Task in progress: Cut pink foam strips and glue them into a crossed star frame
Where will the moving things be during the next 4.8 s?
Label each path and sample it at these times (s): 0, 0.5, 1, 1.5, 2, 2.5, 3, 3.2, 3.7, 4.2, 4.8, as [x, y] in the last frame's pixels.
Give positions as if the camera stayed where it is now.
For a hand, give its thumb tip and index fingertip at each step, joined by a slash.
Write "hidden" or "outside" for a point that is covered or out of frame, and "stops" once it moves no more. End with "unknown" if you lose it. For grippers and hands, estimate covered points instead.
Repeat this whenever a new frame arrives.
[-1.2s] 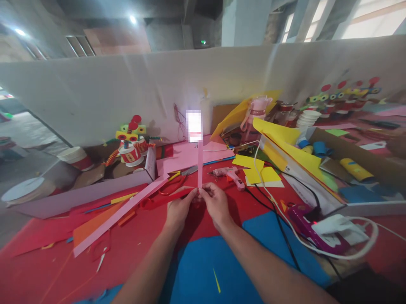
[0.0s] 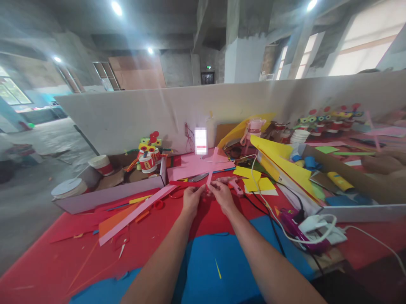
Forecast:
short pink foam strip: [213, 166] [215, 168] [222, 172] [226, 178] [222, 173] [224, 175] [205, 190] [224, 174] [226, 180] [200, 191] [193, 200]

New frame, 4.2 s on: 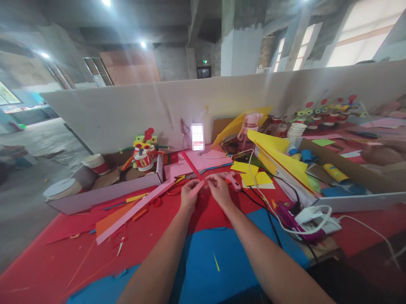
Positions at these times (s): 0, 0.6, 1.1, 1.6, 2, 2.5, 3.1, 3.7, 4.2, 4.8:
short pink foam strip: [197, 187] [190, 197] [189, 196] [184, 188] [185, 186] [188, 181] [196, 164] stops
red foam strip: [192, 165] [195, 164] [197, 165] [202, 162] [204, 162] [209, 163] [222, 172] stops

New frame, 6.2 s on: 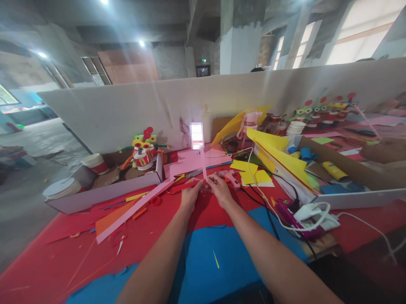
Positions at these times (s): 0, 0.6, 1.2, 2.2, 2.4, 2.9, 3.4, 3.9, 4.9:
short pink foam strip: [204, 165] [214, 170] [219, 168] [222, 173] [222, 174] [219, 178] [206, 183] [193, 193] [187, 186]
red foam strip: [193, 182] [188, 169] [192, 167] [196, 166] [195, 165] [197, 165] [195, 165] [197, 164] [200, 162]

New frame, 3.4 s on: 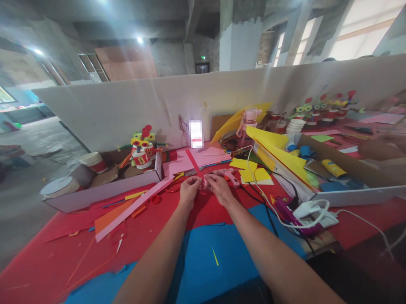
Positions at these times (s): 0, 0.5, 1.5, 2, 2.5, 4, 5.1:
short pink foam strip: [206, 182] [192, 191] [186, 184] [189, 176] [198, 170] [200, 170] [218, 150]
red foam strip: [194, 163] [196, 162] [199, 161] [209, 160] [219, 164] [214, 183] [220, 165]
red-handled scissors: [179, 178] [179, 178] [179, 178] [179, 178] [179, 178] [178, 181] [187, 172]
long pink foam strip: [135, 206] [135, 206] [135, 206] [135, 206] [135, 206] [135, 206] [132, 226]
narrow yellow strip: [136, 195] [136, 195] [136, 195] [136, 195] [136, 195] [136, 195] [143, 191]
left hand: [204, 179]/[202, 182] [204, 180]/[203, 181] [203, 179]/[203, 181] [202, 177]/[201, 181] [204, 178]/[204, 180] [193, 180]/[196, 175] [179, 182]/[182, 168]
right hand: [204, 176]/[204, 179] [203, 177]/[204, 178] [203, 177]/[204, 178] [202, 177]/[205, 178] [203, 176]/[207, 178] [211, 172]/[213, 170] [230, 161]/[230, 161]

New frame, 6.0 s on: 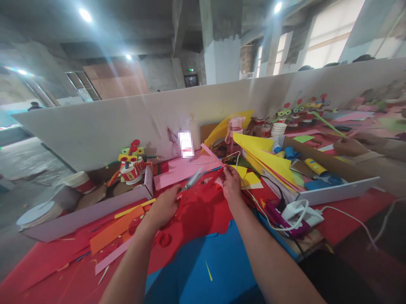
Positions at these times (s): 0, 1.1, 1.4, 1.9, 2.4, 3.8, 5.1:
red-handled scissors: [184, 189] [192, 200] stops
left hand: [180, 198]/[182, 189] [193, 209]/[194, 202] [195, 209]/[195, 203] [196, 208]/[195, 203] [197, 209]/[195, 204] [193, 208]/[196, 204] [191, 208]/[195, 202]

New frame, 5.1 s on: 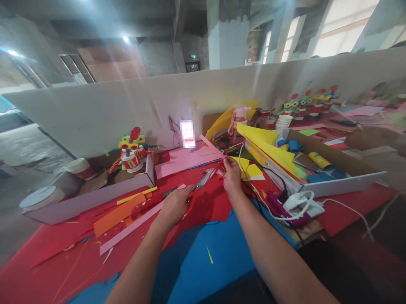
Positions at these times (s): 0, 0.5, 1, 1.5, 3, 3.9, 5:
short pink foam strip: [213, 147] [209, 147] [209, 148] [208, 148] [206, 151] [206, 155] [205, 156]
right hand: [224, 157]/[226, 158] [221, 159]/[223, 159] [220, 159]/[222, 159] [220, 159]/[222, 159] [216, 161]/[218, 160] [211, 164]/[214, 163] [212, 163]/[216, 162]

